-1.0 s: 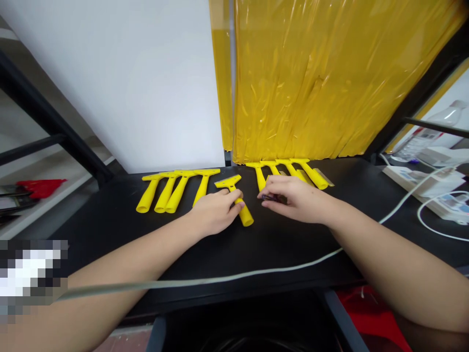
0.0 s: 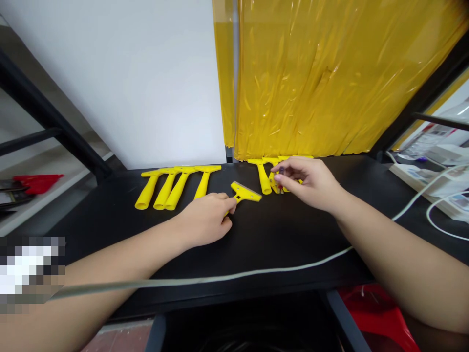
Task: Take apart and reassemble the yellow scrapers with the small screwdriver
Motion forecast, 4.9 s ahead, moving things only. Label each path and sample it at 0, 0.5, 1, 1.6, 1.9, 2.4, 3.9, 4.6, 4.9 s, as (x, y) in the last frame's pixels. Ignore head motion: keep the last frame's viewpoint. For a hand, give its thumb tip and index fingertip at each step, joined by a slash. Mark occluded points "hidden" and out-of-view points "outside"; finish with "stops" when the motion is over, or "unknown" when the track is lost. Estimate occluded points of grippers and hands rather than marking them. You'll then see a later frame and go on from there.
yellow scraper: (236, 200) (248, 218) stops
small purple screwdriver: (281, 180) (273, 182) (269, 189) (268, 193) (272, 194) (268, 193) stops
scraper blade with yellow clamp plate: (249, 190) (270, 224) stops
left hand: (229, 217)/(231, 217) (244, 219)/(255, 216) stops
right hand: (275, 179)/(273, 176) (269, 179)/(278, 169) (266, 180)/(278, 177) (268, 182)/(271, 182) (272, 168)/(269, 180) (269, 169)/(271, 177) (271, 167)/(268, 184) (271, 167)/(272, 179) (272, 167)/(271, 176)

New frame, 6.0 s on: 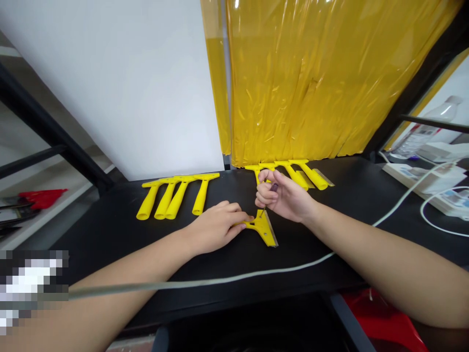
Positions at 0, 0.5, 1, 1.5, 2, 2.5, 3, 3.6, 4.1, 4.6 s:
yellow scraper: (249, 225) (249, 224) (249, 225) (247, 220) (246, 220) (246, 219) (246, 220) (245, 219) stops
small purple screwdriver: (266, 198) (265, 199) (266, 198) (276, 194) (269, 201) (266, 206) (263, 210) (264, 208) (263, 210) (268, 207)
left hand: (246, 225)/(255, 222) (245, 225)/(254, 221) (245, 224)/(254, 221) (243, 221)/(251, 219) (242, 220)/(250, 217) (242, 220)/(250, 217) (241, 220)/(251, 216) (242, 220)/(250, 216) stops
right hand: (268, 171)/(265, 184) (266, 172)/(265, 184) (265, 173)/(268, 184) (278, 164)/(280, 181) (270, 177)/(273, 187) (265, 184)/(271, 187) (260, 203)/(265, 197) (264, 201)/(264, 196) (263, 189)/(272, 193) (266, 183)/(265, 197)

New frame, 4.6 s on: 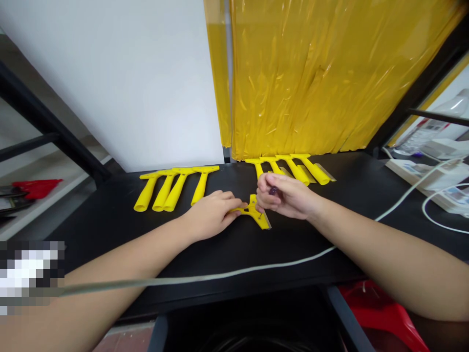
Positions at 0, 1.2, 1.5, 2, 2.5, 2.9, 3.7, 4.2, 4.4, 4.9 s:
small purple screwdriver: (268, 200) (264, 204) (266, 198) (265, 199) (264, 200) (265, 199) (267, 196) (282, 197) (273, 189) (273, 196)
right hand: (266, 176)/(265, 191) (268, 186)/(268, 196) (267, 177)/(259, 184) (265, 176)/(267, 185) (265, 180)/(266, 190) (267, 178)/(269, 190) (266, 168)/(251, 181) (258, 188)/(268, 188) (258, 197)/(263, 191) (253, 199)/(255, 194)

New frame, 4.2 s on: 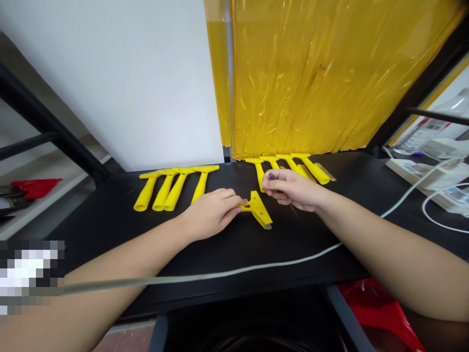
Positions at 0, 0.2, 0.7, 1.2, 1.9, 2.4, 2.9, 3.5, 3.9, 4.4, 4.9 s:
yellow scraper: (243, 207) (244, 206) (245, 205) (230, 186) (232, 187) (237, 189) (236, 190) (234, 190) (222, 184) (219, 192) (243, 195)
small purple screwdriver: (282, 197) (273, 189) (273, 195) (272, 188) (271, 186) (273, 196) (268, 191) (264, 190) (266, 197) (268, 191) (261, 200)
left hand: (240, 208)/(247, 205) (240, 208)/(246, 204) (240, 208)/(245, 202) (227, 192)/(230, 185) (228, 193)/(232, 183) (234, 197)/(239, 186) (233, 197)/(237, 186) (234, 198)/(236, 188) (223, 190)/(222, 180) (227, 188)/(225, 180) (248, 189)/(236, 182)
right hand: (258, 187)/(268, 187) (258, 197)/(263, 190) (253, 199)/(255, 193) (258, 196)/(259, 195) (255, 188)/(255, 187) (250, 200)/(257, 186) (252, 195)/(255, 194) (255, 192)/(255, 195) (254, 202)/(255, 204) (255, 194)/(256, 196) (240, 216)/(250, 196)

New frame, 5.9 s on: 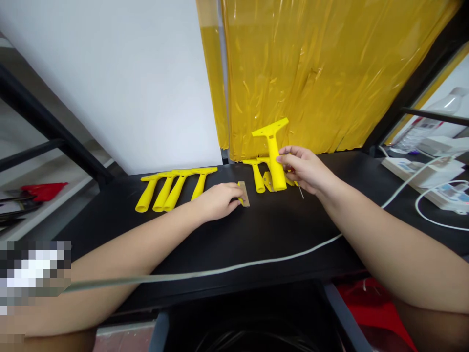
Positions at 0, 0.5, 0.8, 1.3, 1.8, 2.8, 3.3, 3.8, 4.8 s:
yellow scraper: (274, 152) (274, 155) (263, 166) (239, 173) (232, 176) (239, 176) stops
small purple screwdriver: (298, 182) (298, 181) (290, 190) (267, 180) (268, 186) (281, 176) (281, 176) (296, 170) (314, 162)
scraper blade with yellow clamp plate: (243, 195) (249, 182) stops
left hand: (239, 201)/(245, 203) (245, 187)/(252, 190) (247, 177)/(249, 177) (241, 188)/(237, 170) (232, 186)/(235, 176) (249, 193)/(245, 180) (249, 195)/(246, 181) (250, 197)/(251, 180) (251, 198)/(253, 184)
right hand: (274, 161)/(281, 155) (275, 162)/(280, 157) (264, 172)/(267, 166) (256, 185)/(256, 180) (262, 190)/(257, 184) (273, 187)/(274, 175) (276, 189)/(275, 177) (293, 175)/(291, 168) (310, 173)/(309, 166)

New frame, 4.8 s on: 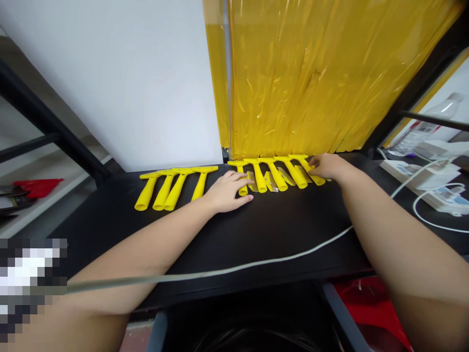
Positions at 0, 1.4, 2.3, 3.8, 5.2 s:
small purple screwdriver: (314, 162) (297, 150) (278, 172) (258, 191) (259, 185)
yellow scraper: (200, 184) (199, 186) (235, 220) (245, 221) (241, 215)
left hand: (252, 197)/(254, 184) (210, 187)/(209, 181) (206, 226)/(240, 216) (241, 232)/(244, 226) (240, 223)/(242, 219)
right hand: (310, 173)/(309, 166) (289, 153)/(289, 151) (279, 158)/(284, 150) (257, 181)/(259, 177) (258, 166)/(264, 175)

